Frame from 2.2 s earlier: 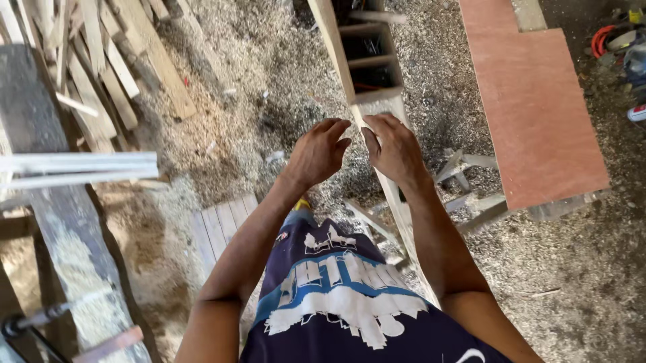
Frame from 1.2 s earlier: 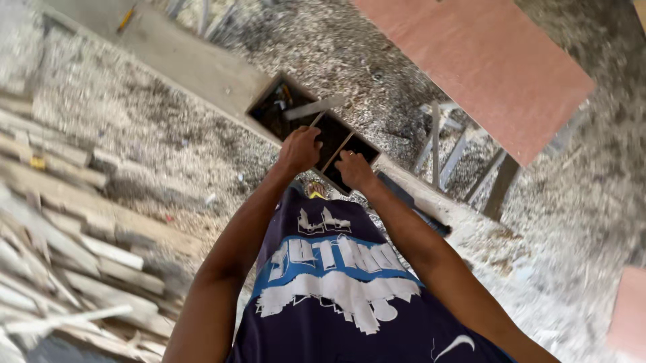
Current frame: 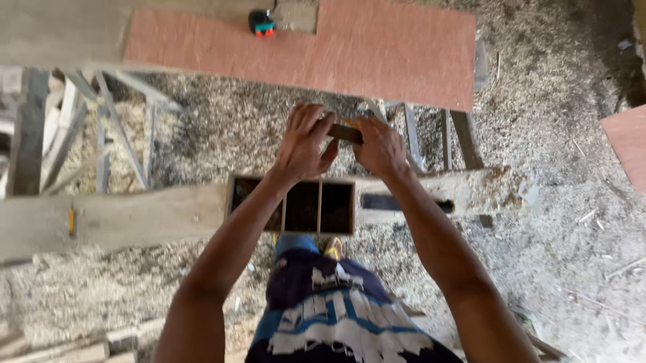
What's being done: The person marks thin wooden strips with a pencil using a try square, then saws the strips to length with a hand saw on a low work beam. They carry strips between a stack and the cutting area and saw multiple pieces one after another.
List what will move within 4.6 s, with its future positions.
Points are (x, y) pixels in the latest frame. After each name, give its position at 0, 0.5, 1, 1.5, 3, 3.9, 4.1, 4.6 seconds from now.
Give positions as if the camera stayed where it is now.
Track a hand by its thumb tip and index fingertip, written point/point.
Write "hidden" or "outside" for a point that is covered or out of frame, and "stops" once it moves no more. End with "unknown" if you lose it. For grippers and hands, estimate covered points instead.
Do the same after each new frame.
metal try square: (342, 132) (351, 49) (375, 52) (439, 114) outside outside outside outside
yellow pencil: (349, 123) (374, 75) (394, 79) (451, 147) outside outside outside outside
teal and orange tape measure: (262, 23) (262, 23) (291, 31) (402, 165) outside outside outside outside
left hand: (331, 139)/(330, 113) (297, 47)/(278, 24) (297, 41)/(286, 18) (399, 155)/(404, 163) outside outside outside outside
right hand: (356, 143)/(356, 120) (366, 83)/(376, 81) (382, 82)/(392, 83) (436, 148)/(448, 152) outside outside outside outside

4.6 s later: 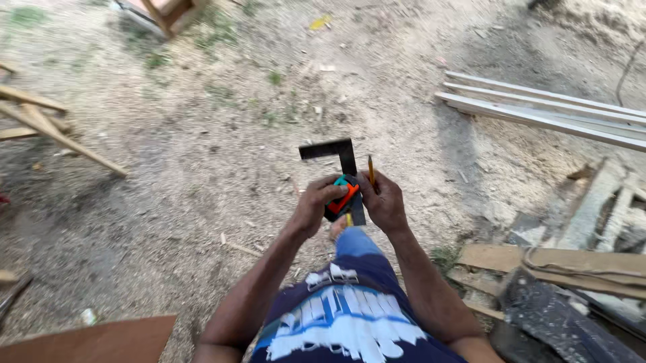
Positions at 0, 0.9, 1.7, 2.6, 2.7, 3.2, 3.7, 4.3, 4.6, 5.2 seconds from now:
metal try square: (347, 160) outside outside outside outside outside outside hidden hidden hidden
yellow pencil: (371, 171) outside outside outside outside outside outside outside outside outside
teal and orange tape measure: (341, 197) outside outside outside outside outside outside stops
left hand: (344, 194)/(352, 192) outside outside outside outside outside outside outside outside outside
right hand: (360, 182)/(356, 184) outside outside outside outside outside outside outside outside outside

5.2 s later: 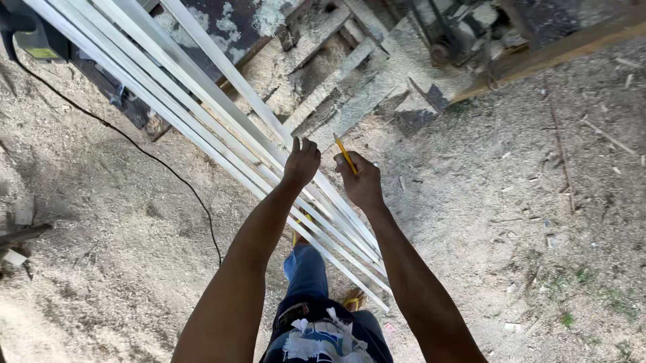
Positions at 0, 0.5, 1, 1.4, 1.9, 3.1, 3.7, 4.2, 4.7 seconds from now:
yellow pencil: (346, 155) (353, 153) (460, 248) outside outside outside outside outside outside
long thin pale wooden strip: (237, 83) (226, 78) (352, 146) outside outside outside outside outside outside
left hand: (315, 158)/(313, 148) (304, 157)/(301, 156) (409, 229)/(402, 213) outside outside outside outside outside outside
right hand: (339, 161)/(337, 158) (347, 156)/(346, 159) (453, 246)/(440, 251) outside outside outside outside outside outside

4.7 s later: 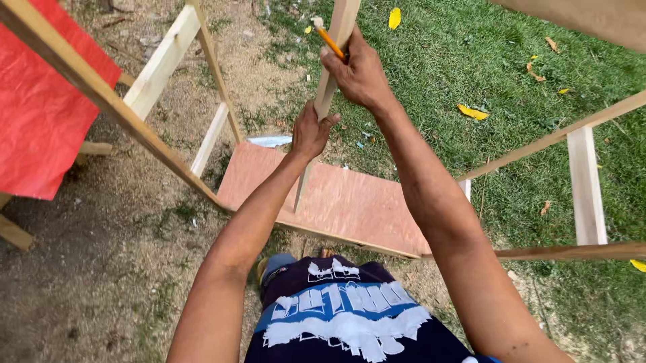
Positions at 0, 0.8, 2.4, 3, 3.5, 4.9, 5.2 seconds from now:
yellow pencil: (331, 42) (355, 39) hidden (377, 173) outside (216, 60) hidden
long thin pale wooden strip: (327, 86) (342, 82) (372, 58) (392, 177) (345, 305) (229, 124) (228, 90)
left hand: (339, 115)/(320, 108) (341, 116)/(334, 99) (377, 79)/(368, 60) (380, 213)/(386, 194) outside (244, 136)/(228, 102) (58, 62)/(83, 68)
right hand: (322, 52)/(335, 27) (345, 60)/(347, 42) (390, 21)/(392, 24) (380, 174)/(404, 169) outside/(332, 358) (212, 65)/(233, 63) unknown

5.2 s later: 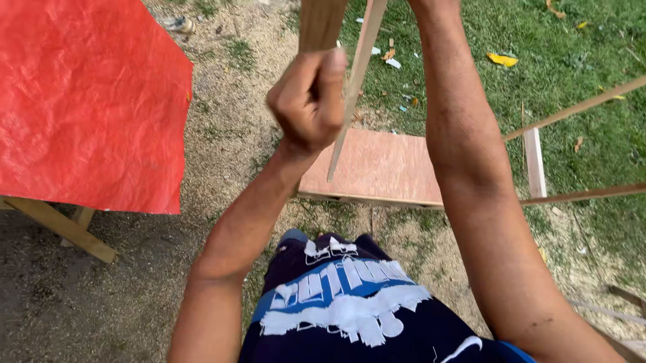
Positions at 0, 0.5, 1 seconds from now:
long thin pale wooden strip: (384, 59) (374, 7) outside

